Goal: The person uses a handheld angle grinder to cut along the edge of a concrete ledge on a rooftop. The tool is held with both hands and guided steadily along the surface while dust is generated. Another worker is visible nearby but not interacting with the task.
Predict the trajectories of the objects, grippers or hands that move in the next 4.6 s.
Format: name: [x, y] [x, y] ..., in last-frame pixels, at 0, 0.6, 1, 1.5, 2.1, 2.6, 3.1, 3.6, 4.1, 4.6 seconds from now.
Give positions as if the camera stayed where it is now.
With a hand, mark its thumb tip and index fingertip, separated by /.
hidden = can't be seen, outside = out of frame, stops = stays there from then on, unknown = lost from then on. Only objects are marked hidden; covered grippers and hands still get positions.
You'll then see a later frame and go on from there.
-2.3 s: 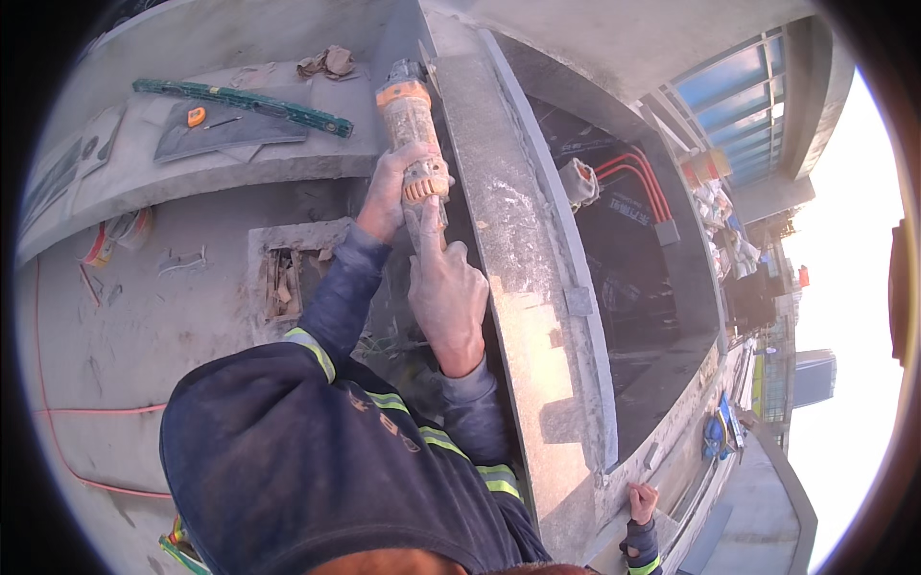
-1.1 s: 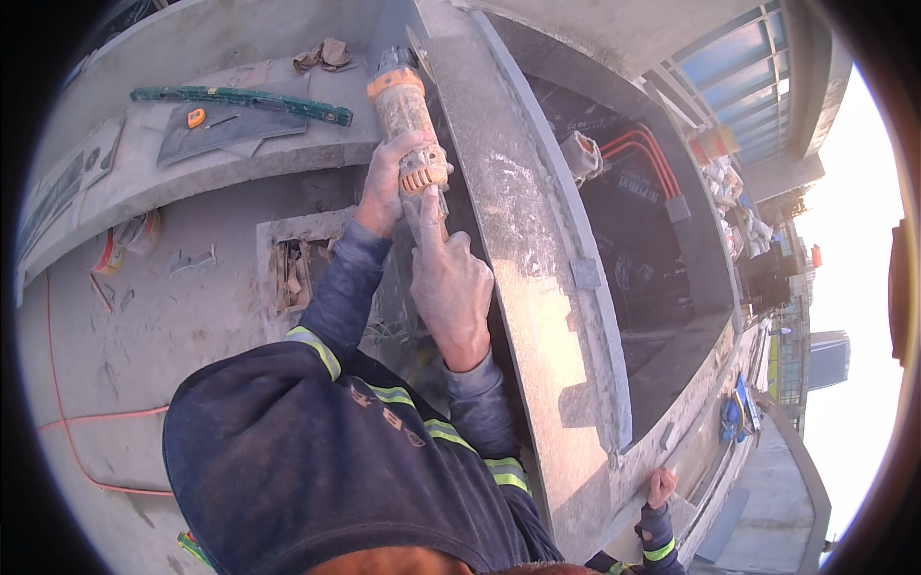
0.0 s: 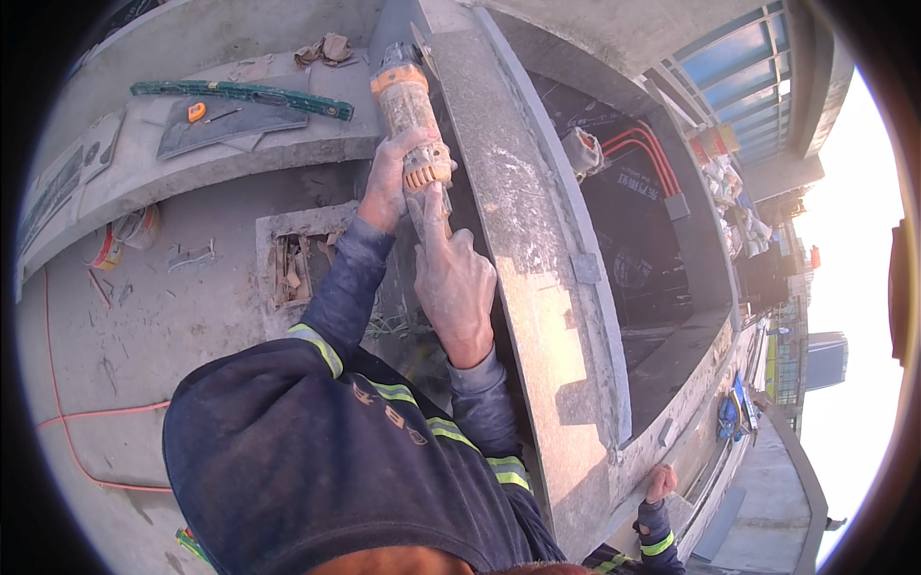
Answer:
right hand: [425, 254]/[443, 187] [420, 232]/[437, 168] [424, 249]/[441, 184] [424, 243]/[443, 180] [427, 259]/[445, 191] [427, 255]/[445, 189] [428, 255]/[445, 189] [429, 265]/[447, 199] [427, 253]/[445, 188] [428, 267]/[447, 202]

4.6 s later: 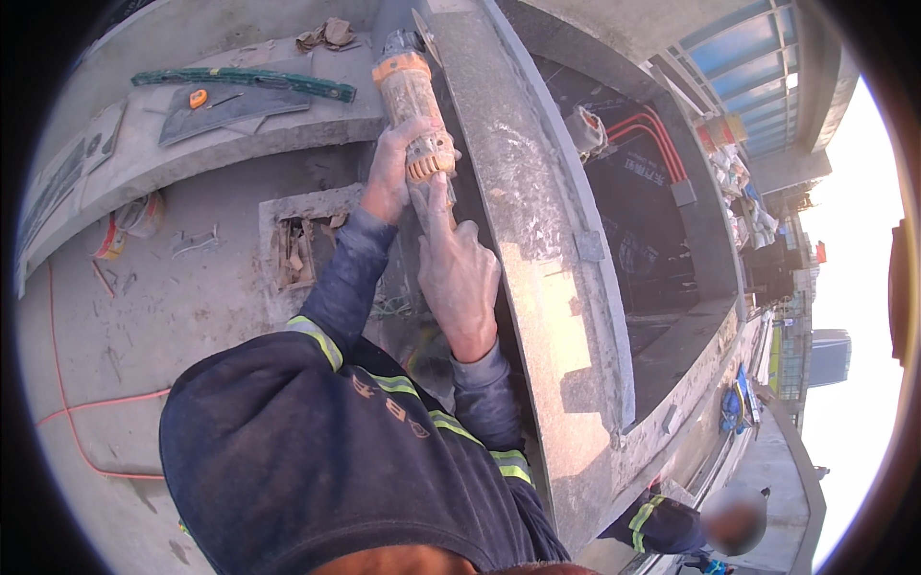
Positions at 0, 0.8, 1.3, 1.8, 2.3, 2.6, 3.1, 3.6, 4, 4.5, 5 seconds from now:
right hand: [429, 244]/[448, 178] [424, 226]/[446, 160] [430, 241]/[449, 176] [429, 236]/[447, 171] [430, 253]/[450, 186] [428, 238]/[448, 172] [430, 254]/[450, 188] [429, 248]/[449, 183] [429, 253]/[449, 186] [428, 250]/[449, 184] [427, 241]/[447, 177]

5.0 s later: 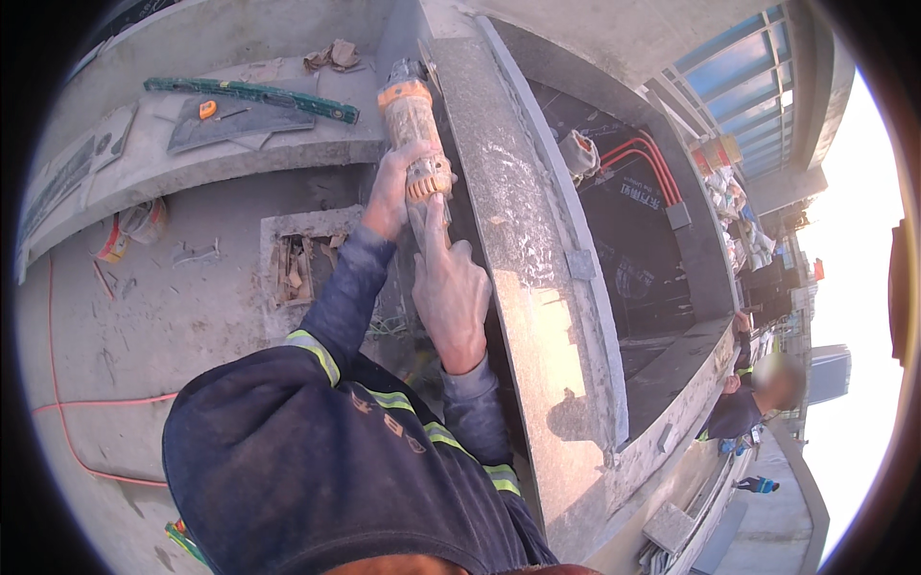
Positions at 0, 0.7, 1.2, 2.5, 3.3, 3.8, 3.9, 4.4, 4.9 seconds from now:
right hand: [424, 262]/[444, 200] [426, 279]/[446, 215] [422, 277]/[440, 214] [420, 271]/[441, 207] [414, 268]/[437, 207] [418, 279]/[441, 215] stops

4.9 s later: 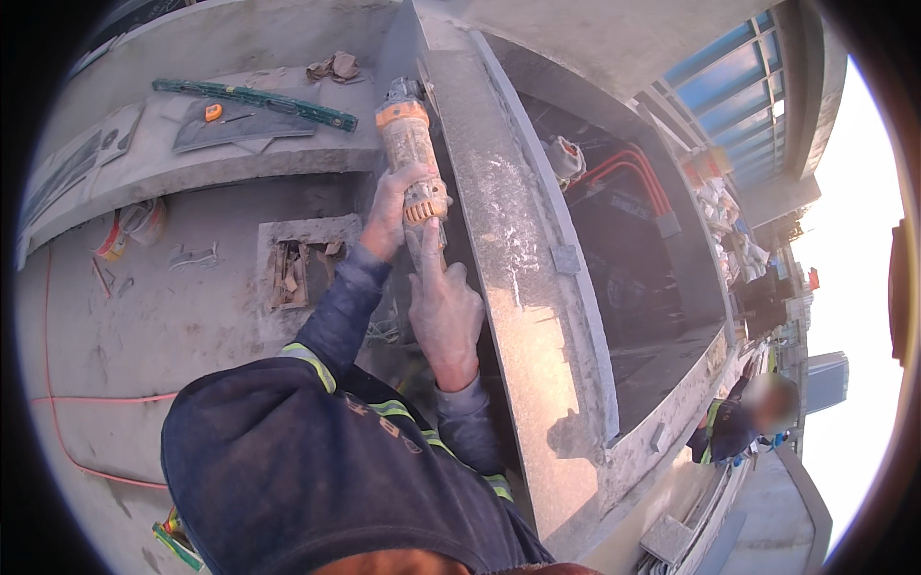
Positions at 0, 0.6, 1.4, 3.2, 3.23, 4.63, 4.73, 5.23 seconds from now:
orange dusty angle grinder: [412, 155] [411, 152] [411, 165] [411, 178] [411, 177] [395, 157] [394, 150] [415, 172]
left hand: [424, 166]/[433, 170] [425, 162]/[434, 165] [427, 175]/[434, 177] [424, 190]/[432, 188] [425, 189]/[432, 188] [417, 163]/[422, 162] [419, 157]/[423, 154] [442, 179]/[438, 174]
right hand: [417, 283]/[438, 222] [417, 277]/[440, 218] [419, 293]/[440, 232] [418, 304]/[442, 241] [418, 304]/[442, 243] [410, 289]/[435, 222] [410, 287]/[433, 220] [435, 300]/[449, 235]

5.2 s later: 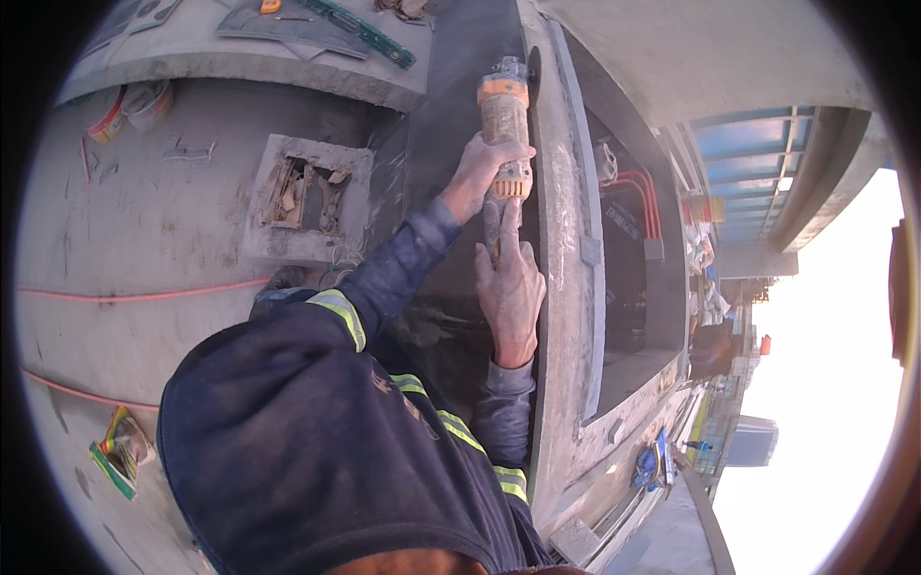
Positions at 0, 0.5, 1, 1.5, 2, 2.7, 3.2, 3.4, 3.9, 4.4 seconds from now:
left hand: [529, 149]/[520, 142] [527, 136]/[523, 137] [519, 138]/[518, 147] [512, 138]/[510, 146] [509, 147]/[510, 154] [515, 147]/[517, 156] [515, 144]/[517, 152] [516, 144]/[518, 150] [515, 158]/[517, 161] [516, 152]/[516, 156]
right hand: [482, 254]/[520, 200] [484, 246]/[521, 194] [482, 255]/[516, 201] [475, 252]/[507, 201] [474, 264]/[507, 212] [478, 263]/[510, 211] [480, 260]/[512, 208] [480, 257]/[511, 205] [477, 274]/[509, 220] [477, 265]/[509, 213]

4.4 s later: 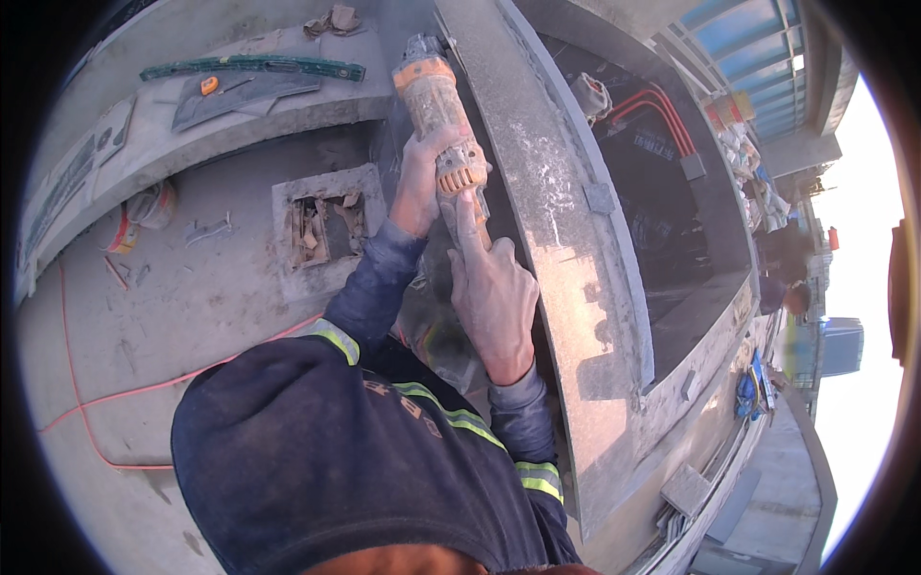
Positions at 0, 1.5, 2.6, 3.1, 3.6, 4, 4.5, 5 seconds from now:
orange dusty angle grinder: [439, 119] [442, 124] [448, 126] [448, 143] [446, 141] [447, 133] [445, 148] [446, 138]
left hand: [456, 126]/[465, 127] [457, 133]/[467, 133] [460, 132]/[471, 134] [466, 150]/[474, 149] [462, 149]/[471, 152] [461, 143]/[471, 144] [463, 157]/[471, 155] [461, 144]/[471, 144]
right hand: [461, 259]/[471, 195] [462, 265]/[472, 200] [465, 264]/[478, 198] [471, 288]/[486, 222] [467, 287]/[479, 221] [467, 277]/[477, 212] [469, 293]/[482, 228] [468, 278]/[480, 212]

